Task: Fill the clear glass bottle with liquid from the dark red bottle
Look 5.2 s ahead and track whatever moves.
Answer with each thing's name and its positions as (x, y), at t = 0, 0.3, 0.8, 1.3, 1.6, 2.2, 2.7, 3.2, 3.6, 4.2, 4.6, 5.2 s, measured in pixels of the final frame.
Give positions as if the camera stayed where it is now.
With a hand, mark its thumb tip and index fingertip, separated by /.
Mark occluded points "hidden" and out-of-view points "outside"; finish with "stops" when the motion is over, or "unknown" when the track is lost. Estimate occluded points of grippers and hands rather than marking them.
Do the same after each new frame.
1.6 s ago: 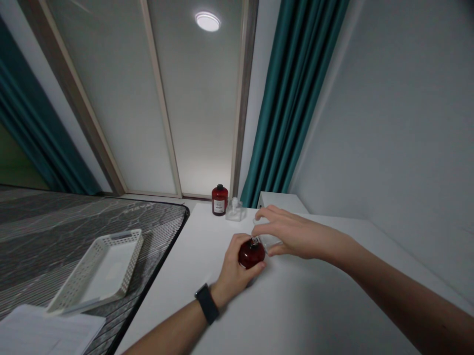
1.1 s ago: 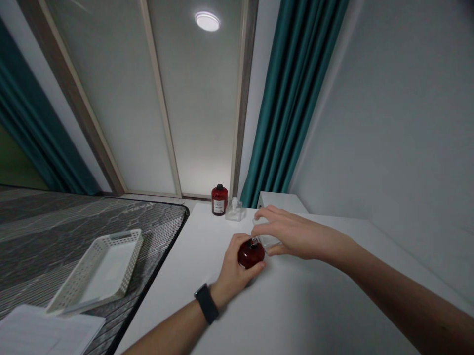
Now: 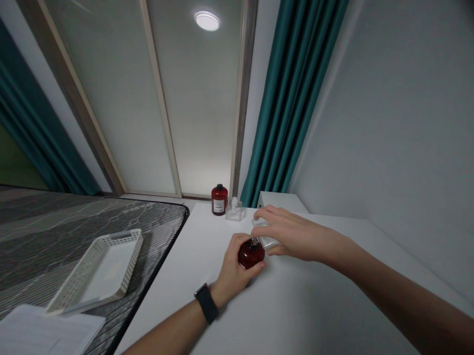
clear square glass bottle: (267, 234) (267, 234) (267, 233) (267, 233) (266, 233) (272, 237) (276, 240) (272, 243) (273, 242) (275, 239) (273, 232) (258, 218)
left hand: (262, 261)/(254, 240) (262, 261)/(254, 240) (263, 261)/(254, 241) (262, 261)/(254, 240) (263, 261)/(255, 241) (262, 261)/(254, 239) (259, 255)/(250, 236) (255, 254)/(247, 234) (251, 253)/(246, 230) (254, 256)/(247, 225) (234, 230)/(241, 223) (238, 212)/(241, 206)
right hand: (266, 255)/(252, 243) (267, 255)/(253, 243) (267, 255)/(253, 243) (267, 255)/(253, 242) (267, 255)/(253, 243) (268, 254)/(256, 239) (272, 241)/(270, 228) (268, 249)/(272, 237) (268, 250)/(273, 232) (271, 246)/(275, 233) (270, 240)/(274, 225) (257, 229)/(257, 212)

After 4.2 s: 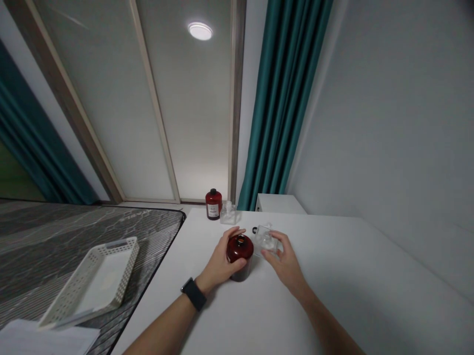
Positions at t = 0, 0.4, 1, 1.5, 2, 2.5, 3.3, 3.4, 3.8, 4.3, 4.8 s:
dark red bottle: (240, 255) (240, 257) (240, 257) (240, 257) (240, 257) (240, 257) (251, 244) stops
clear square glass bottle: (267, 242) (265, 235) (248, 221) (248, 221) (243, 212) (238, 208) (237, 204) (238, 203) (241, 204) (244, 207) (248, 206)
left hand: (246, 260)/(239, 229) (225, 234)/(233, 227) (230, 216)/(232, 210) (242, 217)/(246, 211) (238, 208)/(240, 204) (233, 205)/(235, 202) (234, 201)/(234, 199) (234, 201)/(234, 198) (237, 201)/(237, 197) (240, 204)/(240, 198) (243, 208)/(243, 198)
right hand: (263, 249)/(268, 235) (262, 243)/(265, 228) (248, 233)/(247, 215) (248, 234)/(245, 216) (262, 226)/(254, 223) (247, 266)/(232, 240) (254, 256)/(245, 226) (255, 254)/(247, 230) (257, 257)/(252, 227) (256, 256)/(247, 229) (263, 214)/(261, 200)

